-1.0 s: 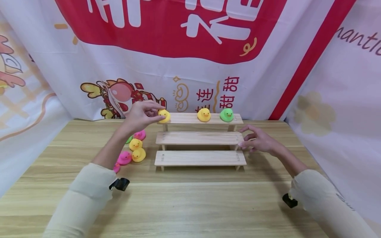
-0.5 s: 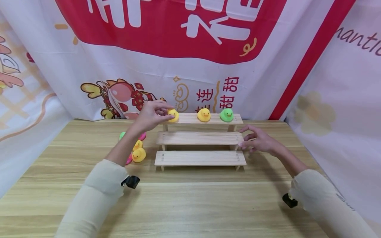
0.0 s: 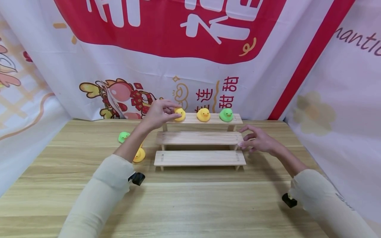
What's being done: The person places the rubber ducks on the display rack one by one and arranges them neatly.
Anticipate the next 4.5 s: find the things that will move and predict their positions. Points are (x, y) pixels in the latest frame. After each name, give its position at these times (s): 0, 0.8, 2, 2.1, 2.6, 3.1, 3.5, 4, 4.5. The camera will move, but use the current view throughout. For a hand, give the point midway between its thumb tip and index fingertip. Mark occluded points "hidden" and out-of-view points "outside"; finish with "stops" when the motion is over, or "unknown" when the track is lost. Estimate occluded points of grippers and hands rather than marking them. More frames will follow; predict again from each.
left hand: (178, 112) (179, 112) (163, 115) (157, 117) (141, 126) (131, 138) (127, 151) (126, 155) (125, 154)

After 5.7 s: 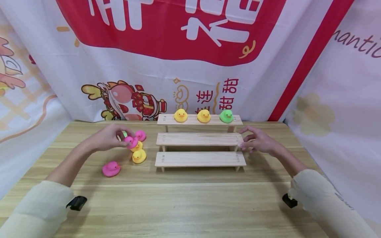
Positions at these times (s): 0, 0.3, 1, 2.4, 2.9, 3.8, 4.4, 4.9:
pink rubber duck: (131, 142) (136, 139) (148, 136) (170, 137) (177, 137) (194, 137) (205, 137) (212, 138)
left hand: (131, 142) (135, 140) (146, 136) (168, 136) (175, 135) (193, 135) (203, 137) (211, 137)

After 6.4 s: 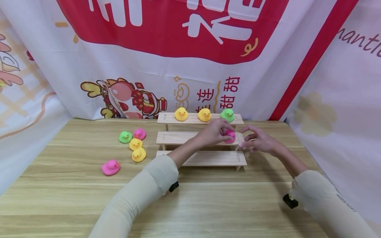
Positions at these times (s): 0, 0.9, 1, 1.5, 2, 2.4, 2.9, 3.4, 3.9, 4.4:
left hand: (230, 135) (225, 134) (222, 135) (206, 138) (183, 139) (161, 137) (132, 144) (116, 156) stops

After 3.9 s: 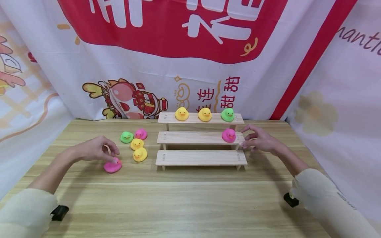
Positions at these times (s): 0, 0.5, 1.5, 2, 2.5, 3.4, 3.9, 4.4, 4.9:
pink rubber duck: (113, 165) (113, 161) (125, 148) (135, 141) (145, 138) (158, 136) (165, 136) (173, 135) (181, 135)
left hand: (116, 159) (117, 158) (126, 147) (134, 140) (145, 138) (156, 136) (163, 136) (170, 134) (179, 133)

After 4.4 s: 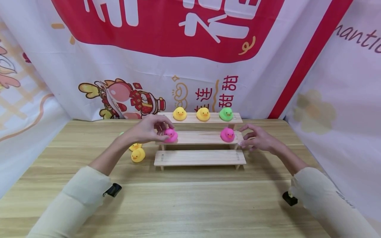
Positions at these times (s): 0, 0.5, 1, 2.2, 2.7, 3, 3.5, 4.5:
pink rubber duck: (171, 136) (179, 135) (186, 135) (202, 135) stops
left hand: (168, 134) (177, 134) (184, 134) (201, 133) (205, 136) stops

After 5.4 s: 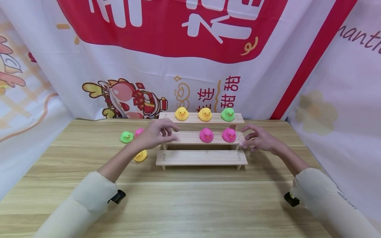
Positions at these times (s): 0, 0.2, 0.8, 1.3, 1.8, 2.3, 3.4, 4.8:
yellow rubber duck: (137, 144) (137, 144) (137, 144) (137, 144) (138, 143) (138, 144) (139, 143) (146, 136)
left hand: (175, 135) (165, 135) (144, 136) (138, 142) (137, 143) (137, 143) (139, 142) (144, 135)

